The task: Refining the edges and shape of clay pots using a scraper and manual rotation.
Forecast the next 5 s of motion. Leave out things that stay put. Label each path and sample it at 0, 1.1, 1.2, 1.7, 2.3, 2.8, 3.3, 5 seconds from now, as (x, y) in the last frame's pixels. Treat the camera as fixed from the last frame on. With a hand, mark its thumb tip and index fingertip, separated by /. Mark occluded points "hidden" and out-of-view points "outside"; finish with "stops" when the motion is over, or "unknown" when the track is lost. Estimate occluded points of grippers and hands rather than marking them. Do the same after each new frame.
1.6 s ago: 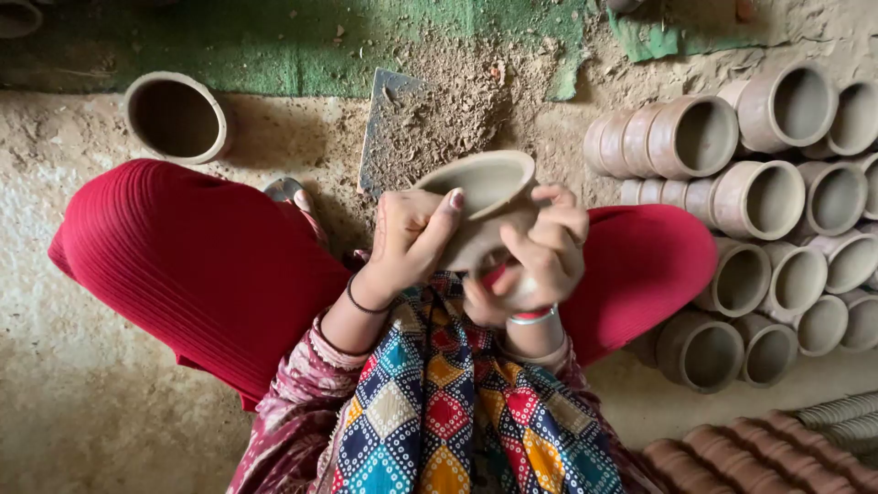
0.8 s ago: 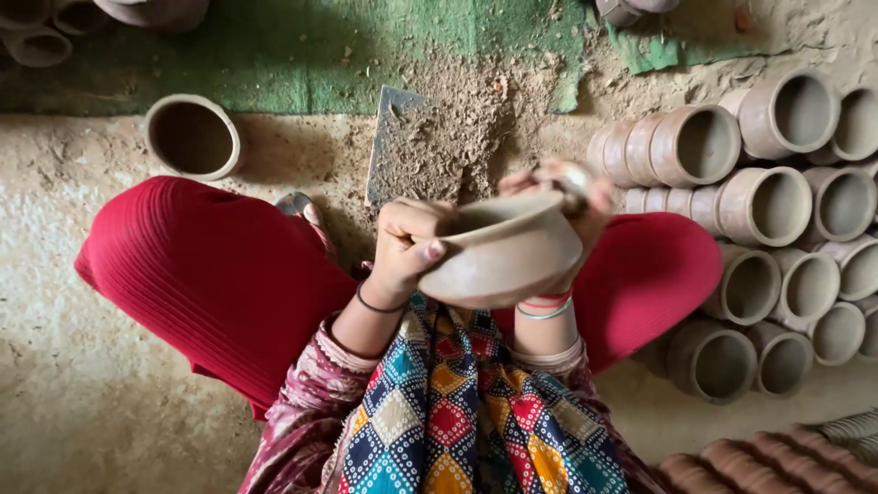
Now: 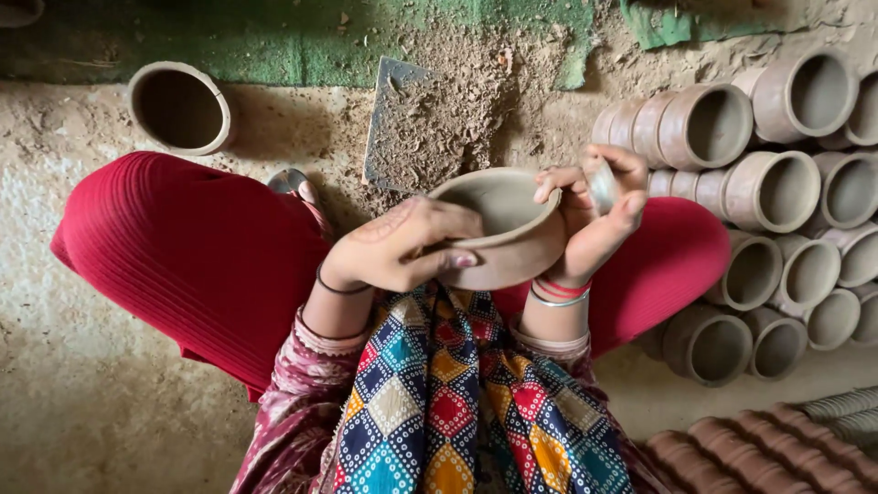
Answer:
wide gray clay pot: (497, 228) (527, 209) (537, 227) (727, 111) (754, 112) (762, 241) stops
small ring-shaped scraper: (602, 185) (481, 258) (454, 267) (450, 199) (432, 174) hidden hidden hidden
left hand: (465, 263)/(471, 236) (485, 249)/(466, 242) (478, 257)/(469, 259) (446, 179)/(462, 150) (430, 183)/(438, 147) (448, 199)/(454, 167) outside unknown
right hand: (650, 204)/(604, 151) (471, 302)/(519, 210) (483, 319)/(516, 229) (688, 149)/(730, 123) (692, 150)/(726, 135) (446, 222)/(418, 177) (460, 152)/(441, 92) (414, 175)/(409, 159)

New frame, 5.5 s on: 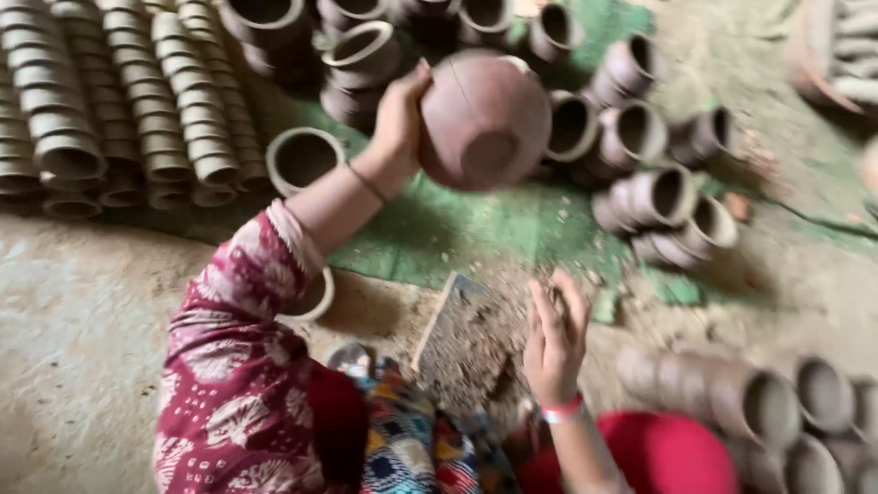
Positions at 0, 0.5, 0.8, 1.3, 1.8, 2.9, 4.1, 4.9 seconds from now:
pinkish-brown clay pot: (483, 121) outside outside outside (470, 263) (396, 266) stops
small brown clay pot: (707, 226) (707, 226) (707, 226) (707, 226) (707, 226) (686, 271) (445, 233) (548, 303)
clay pot with rough rim: (679, 246) (679, 246) (679, 246) (679, 246) (679, 246) (679, 246) (679, 246) (628, 284)
left hand: (420, 59)/(447, 68) (509, 357)/(503, 382) (502, 391)/(493, 419) (489, 374)/(488, 393) (439, 269)/(431, 261) (662, 310)/(691, 300) (428, 233)/(421, 219) (612, 305)/(621, 292)
right hand: (535, 312)/(533, 286) (578, 424)/(591, 398) (577, 466)/(596, 436) (579, 445)/(604, 420) (575, 430)/(561, 394) unknown

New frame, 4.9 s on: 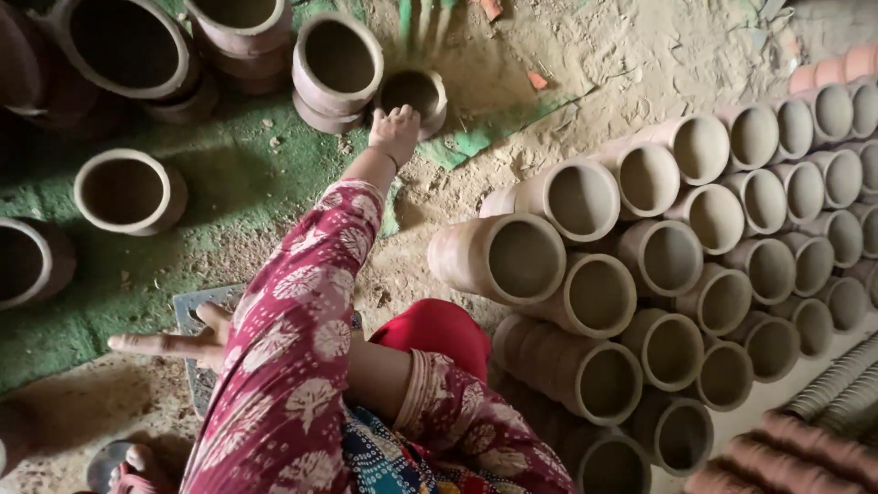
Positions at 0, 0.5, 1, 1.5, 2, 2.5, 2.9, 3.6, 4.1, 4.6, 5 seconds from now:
small ring-shaped scraper: hidden hidden hidden hidden hidden hidden hidden (281, 344) (320, 336) (316, 353) (337, 357)
clay pot with rough rim: (412, 103) (344, 207) (106, 224) (129, 229) stops
pinkish clay pot with seam: hidden (395, 132) (395, 132) (395, 132) (400, 123) (396, 157) (41, 469) outside outside outside outside
left hand: (408, 136)/(413, 115) (370, 158)/(349, 149) (202, 199)/(194, 202) (297, 181)/(292, 179) (396, 145)/(398, 137) (393, 165)/(393, 160) (222, 239)/(235, 233) (166, 448)/(186, 428) (245, 412)/(224, 357) (239, 449)/(187, 405) (232, 440)/(193, 407)
right hand: (298, 317)/(310, 313) (287, 348)/(296, 341) (271, 368)/(240, 361) (256, 401)/(252, 384) (303, 345)/(301, 330) (296, 342)/(296, 327) (232, 308)/(231, 293) (298, 333)/(266, 310) (352, 368)/(300, 296) (319, 365)/(301, 326) (340, 371)/(324, 330)

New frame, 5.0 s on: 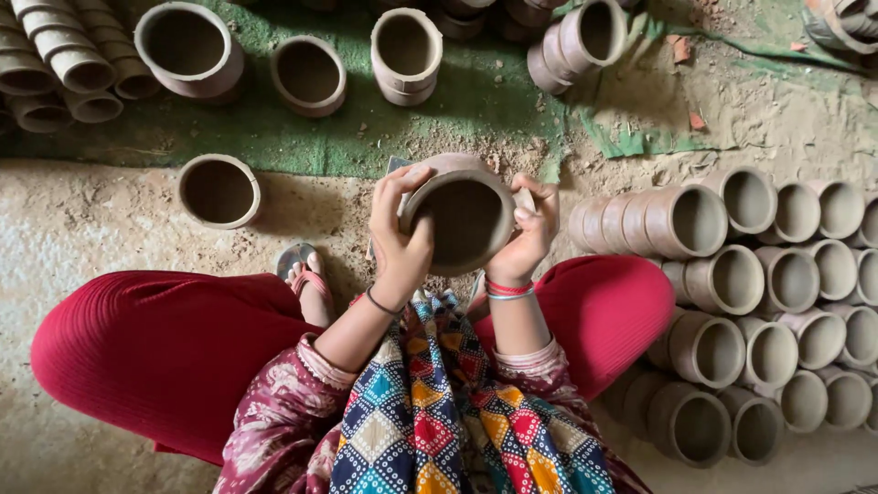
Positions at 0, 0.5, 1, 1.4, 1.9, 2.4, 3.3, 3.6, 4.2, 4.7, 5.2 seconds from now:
small ring-shaped scraper: (525, 203) (542, 205) (540, 213) (531, 226) (524, 231) (507, 246) (535, 244) (535, 244) hidden hidden hidden
pinkish clay pot with seam: (457, 215) (464, 214) (474, 217) (475, 230) (480, 256) (476, 251) (475, 223) (478, 246) (484, 239) (454, 258) (460, 259)
left hand: (422, 222)/(426, 175) (411, 227)/(413, 178) (423, 231)/(424, 180) (413, 226)/(436, 193) (435, 229)/(464, 202) (438, 233)/(449, 165) (416, 239)/(430, 173) (419, 238)/(472, 194) (429, 239)/(456, 190) (463, 230)/(445, 194) (436, 201)/(439, 175)
right hand: (527, 212)/(523, 180) (544, 211)/(539, 182) (540, 223)/(536, 192) (528, 235)/(530, 209) (515, 230)/(514, 209) (492, 245)/(501, 222) (529, 246)/(544, 218) (524, 243)/(531, 224) (547, 230)/(550, 202) (507, 223)/(469, 199) (512, 222)/(479, 198)

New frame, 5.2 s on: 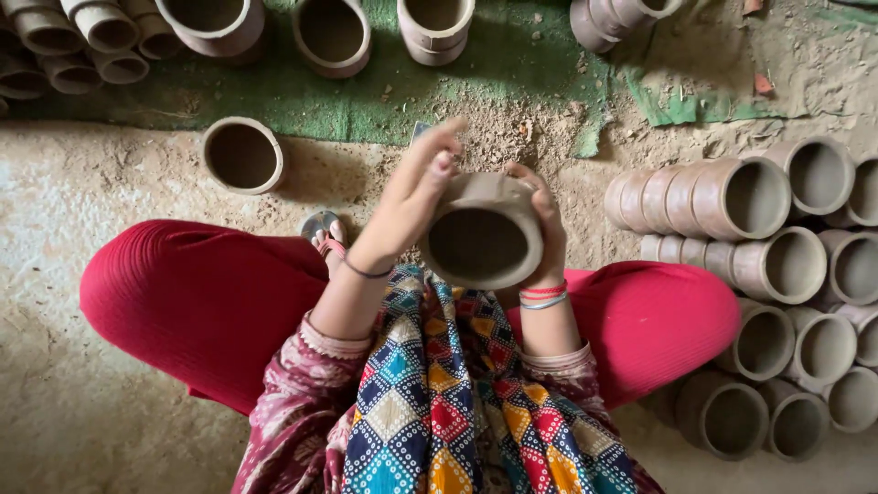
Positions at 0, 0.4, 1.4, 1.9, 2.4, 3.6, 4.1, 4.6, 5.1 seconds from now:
small ring-shaped scraper: hidden (593, 177) (558, 203) (553, 201) (543, 200) (497, 223) (591, 200) (548, 213) (515, 209)
pinkish clay pot with seam: (481, 231) (485, 204) (494, 221) (494, 219) (493, 225) (480, 249) (506, 197) (494, 219) (469, 240)
left hand: (459, 167)/(463, 138) (431, 200)/(467, 138) (437, 216)/(486, 168) (437, 210)/(483, 162) (445, 213)/(490, 172) (463, 221)/(458, 132) (469, 206)/(439, 115) (453, 220)/(475, 160) (447, 221)/(476, 174)
right hand: (540, 192)/(505, 165) (593, 198)/(595, 156) (556, 210)/(544, 185) (559, 199)/(545, 179) (542, 198)/(531, 180) (486, 237)/(487, 203) (541, 210)/(590, 171) (541, 211)/(544, 182) (504, 224)/(500, 185)

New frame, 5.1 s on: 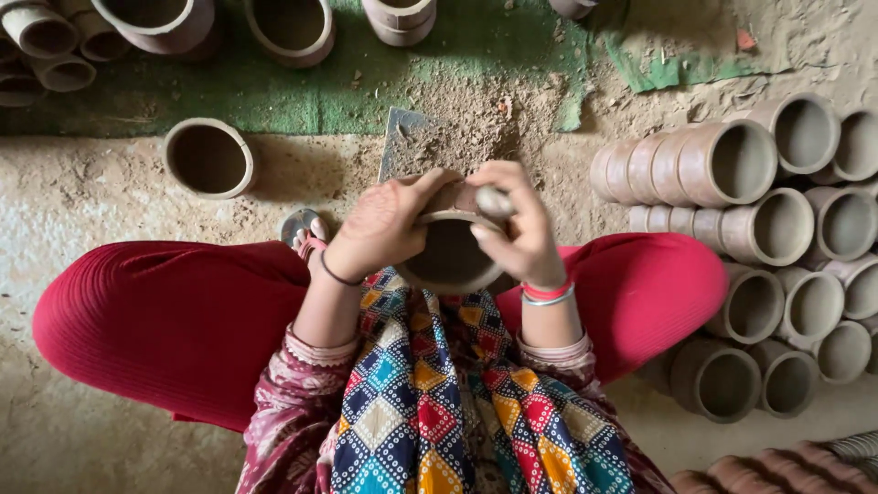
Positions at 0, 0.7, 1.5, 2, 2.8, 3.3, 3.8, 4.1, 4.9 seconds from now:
small ring-shaped scraper: (495, 203) hidden hidden (509, 212) (515, 217) (510, 215) (505, 213) (502, 214) (525, 254)
pinkish clay pot with seam: (451, 237) (492, 197) (458, 239) (465, 250) (465, 247) (422, 191) (459, 204) (456, 208) (472, 215)
left hand: (428, 220)/(454, 169) (451, 194)/(445, 219) (436, 200)/(437, 217) (433, 193)/(421, 241) (454, 209)/(434, 240) (345, 172)/(384, 154) (439, 199)/(420, 221) (448, 216)/(416, 233) (456, 225)/(425, 240)
right hand: (485, 219)/(479, 179) (546, 179)/(526, 148) (479, 227)/(463, 202) (506, 231)/(494, 211) (502, 233)/(491, 209) (498, 214)/(512, 192) (479, 216)/(518, 168) (467, 217)/(506, 177) (493, 255)/(522, 223)

